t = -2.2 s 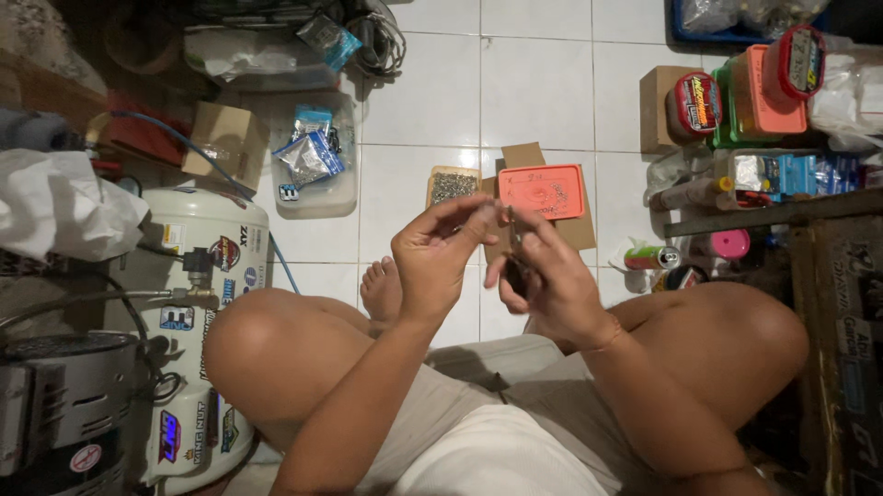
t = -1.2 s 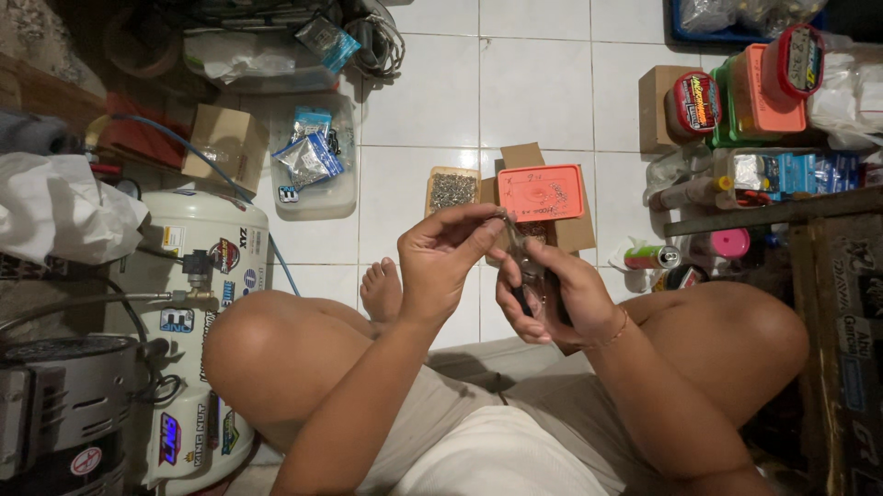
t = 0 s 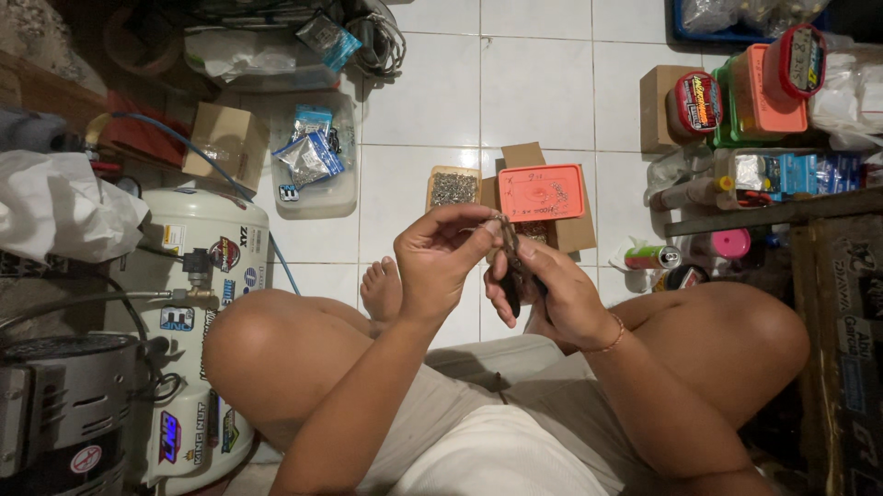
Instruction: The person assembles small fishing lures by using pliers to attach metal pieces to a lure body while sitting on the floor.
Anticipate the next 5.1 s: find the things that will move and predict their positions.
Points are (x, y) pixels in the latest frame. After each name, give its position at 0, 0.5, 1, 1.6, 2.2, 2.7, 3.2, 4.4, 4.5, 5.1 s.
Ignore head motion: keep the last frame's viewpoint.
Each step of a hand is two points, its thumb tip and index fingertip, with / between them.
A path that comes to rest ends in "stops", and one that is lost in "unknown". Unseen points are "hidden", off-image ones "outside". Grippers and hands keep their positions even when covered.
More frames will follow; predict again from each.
small dark-handled pliers: (513, 259) (516, 257) (511, 246) (506, 246) (504, 247) (504, 254) (504, 245) (514, 253) (516, 247) (595, 190)
small metal wire fishing lure: (498, 219) (497, 218) (494, 210) (492, 211) (493, 210) (492, 216) (494, 218) (489, 210) (491, 208) (467, 195)
left hand: (500, 228)/(488, 210) (499, 229)/(488, 212) (495, 220)/(485, 205) (494, 222)/(482, 207) (493, 220)/(485, 211) (485, 220)/(482, 209) (487, 224)/(485, 211) (491, 215)/(484, 198) (492, 212)/(481, 199) (467, 200)/(468, 192)
right hand: (522, 248)/(494, 272) (525, 245)/(502, 277) (519, 235)/(501, 203) (513, 243)/(496, 210) (511, 241)/(495, 207) (515, 231)/(490, 249) (508, 232)/(501, 252) (515, 226)/(500, 251) (516, 223)/(500, 252) (581, 181)/(575, 194)

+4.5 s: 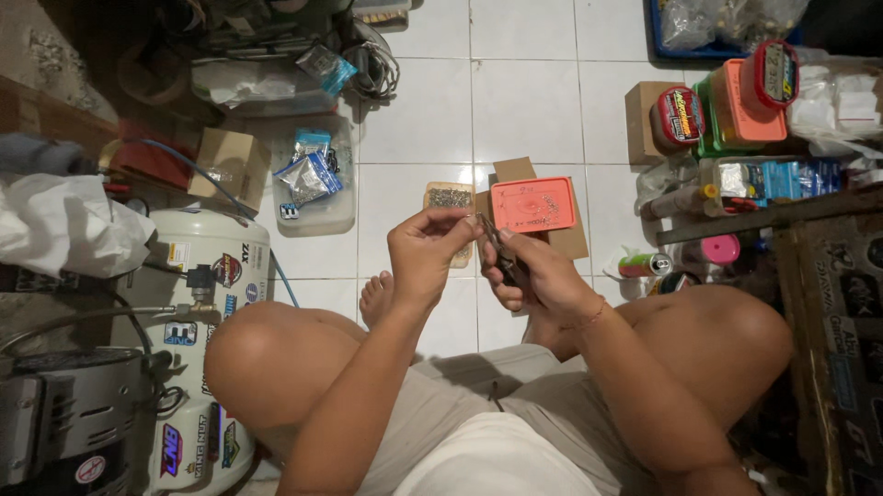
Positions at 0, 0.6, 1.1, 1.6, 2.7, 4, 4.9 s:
small dark-handled pliers: (502, 254) (576, 199) (611, 167) (538, 214) (541, 202) (486, 282) (498, 273)
small metal wire fishing lure: (477, 218) (457, 207) (446, 205) (475, 202) (476, 203) (464, 219) (483, 223)
left hand: (478, 221)/(468, 209) (458, 212)/(458, 204) (446, 210)/(445, 203) (473, 212)/(475, 202) (474, 210)/(476, 202) (460, 223)/(457, 213) (489, 229)/(485, 215)
right hand: (502, 231)/(488, 259) (562, 190)/(559, 203) (600, 171)/(599, 177) (533, 218)/(537, 212) (539, 210)/(544, 211) (488, 252)/(460, 288) (501, 241)/(479, 282)

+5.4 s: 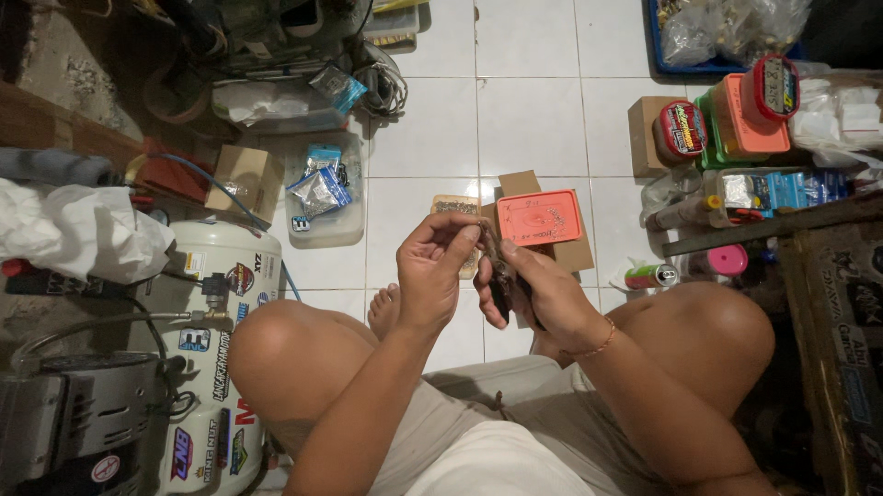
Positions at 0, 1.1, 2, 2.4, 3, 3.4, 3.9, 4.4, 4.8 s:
small dark-handled pliers: (498, 273) (542, 195) (521, 212) (517, 215) (469, 176) (505, 228) (535, 221) stops
small metal wire fishing lure: (481, 225) (424, 198) (435, 199) (428, 196) (430, 196) (479, 227) (489, 225) (492, 232) (496, 233)
left hand: (486, 231)/(480, 218) (421, 206)/(424, 193) (431, 206)/(433, 195) (422, 203)/(430, 193) (436, 207)/(421, 189) (483, 238)/(475, 220) (491, 233)/(484, 217) (496, 241)/(490, 218) (496, 243)/(492, 227)
right hand: (501, 243)/(479, 279) (522, 200)/(528, 198) (508, 216)/(515, 216) (507, 219)/(514, 220) (454, 194)/(450, 180) (495, 235)/(489, 225) (504, 237)/(504, 234) stops

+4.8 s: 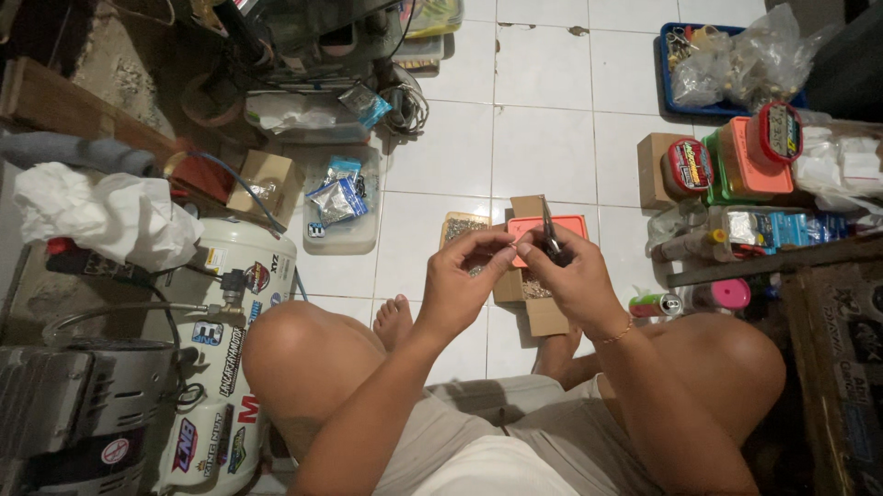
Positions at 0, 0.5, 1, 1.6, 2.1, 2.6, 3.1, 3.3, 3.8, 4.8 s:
small dark-handled pliers: (549, 236) (513, 253) (504, 255) (502, 254) (499, 253) (498, 253) (500, 255) (500, 254) (504, 262) (498, 265)
small metal wire fishing lure: (515, 242) (494, 231) (490, 231) (489, 230) (488, 231) (488, 233) (489, 234) (490, 234) stops
left hand: (515, 251)/(512, 236) (491, 237)/(486, 224) (491, 237)/(481, 224) (488, 239)/(479, 228) (489, 242)/(478, 231) (491, 242)/(480, 232) (492, 242)/(480, 231) (492, 245)/(481, 233) (491, 237)/(484, 227) (484, 245)/(481, 233)
right hand: (519, 247)/(520, 241) (527, 248)/(512, 222) (515, 260)/(496, 228) (512, 260)/(494, 231) (507, 259)/(488, 226) (511, 263)/(492, 234) (517, 261)/(494, 230) (513, 264)/(495, 231) (513, 255)/(501, 254) (508, 255)/(501, 275)

